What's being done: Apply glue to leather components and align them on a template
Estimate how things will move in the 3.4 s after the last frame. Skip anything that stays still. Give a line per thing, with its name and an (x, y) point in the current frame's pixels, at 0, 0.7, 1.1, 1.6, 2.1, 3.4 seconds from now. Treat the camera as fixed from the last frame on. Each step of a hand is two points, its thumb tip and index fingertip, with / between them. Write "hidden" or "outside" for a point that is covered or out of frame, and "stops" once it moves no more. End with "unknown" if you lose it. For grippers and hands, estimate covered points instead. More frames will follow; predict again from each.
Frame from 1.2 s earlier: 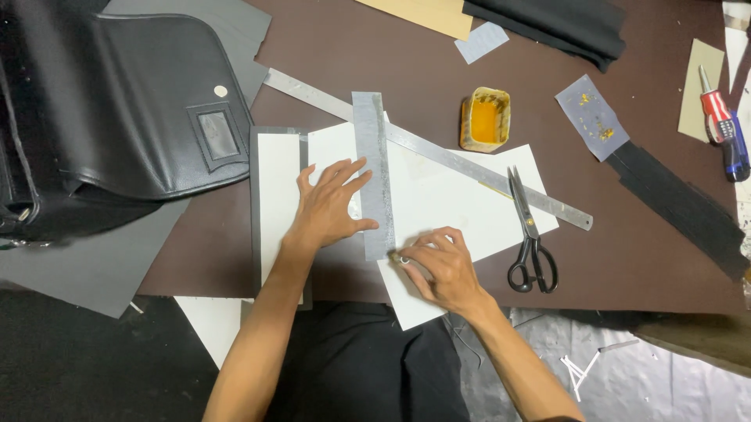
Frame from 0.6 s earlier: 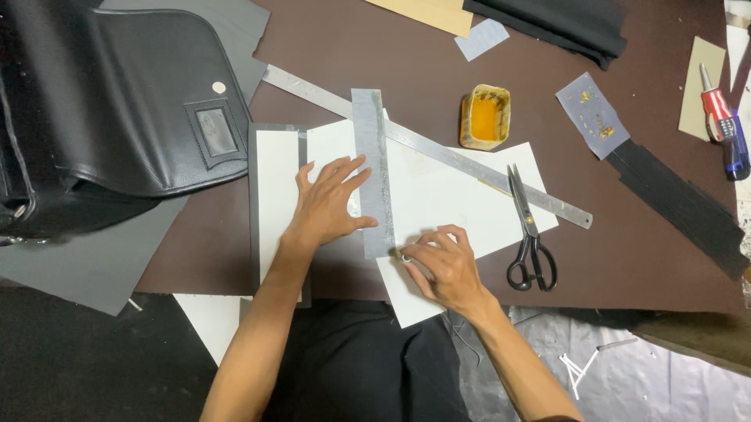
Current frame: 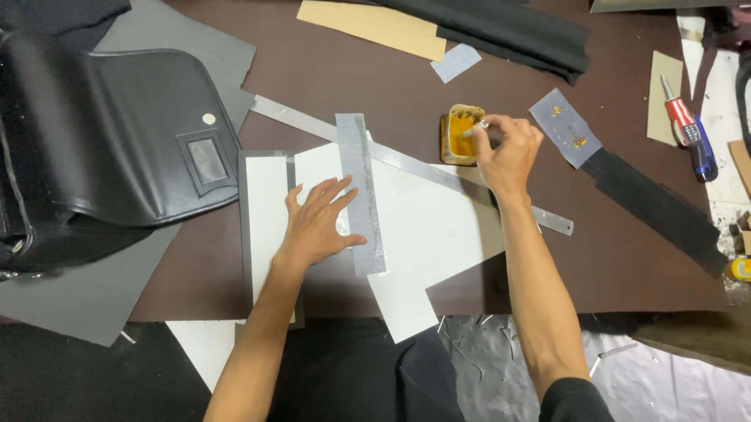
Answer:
small glue brush: (476, 129) (461, 180) (389, 256) (387, 268) (390, 266) (384, 233)
right hand: (477, 128)/(484, 125) (467, 178)/(471, 170) (392, 257)/(395, 250) (385, 271)/(388, 264) (390, 270)/(392, 264) (381, 234)/(386, 229)

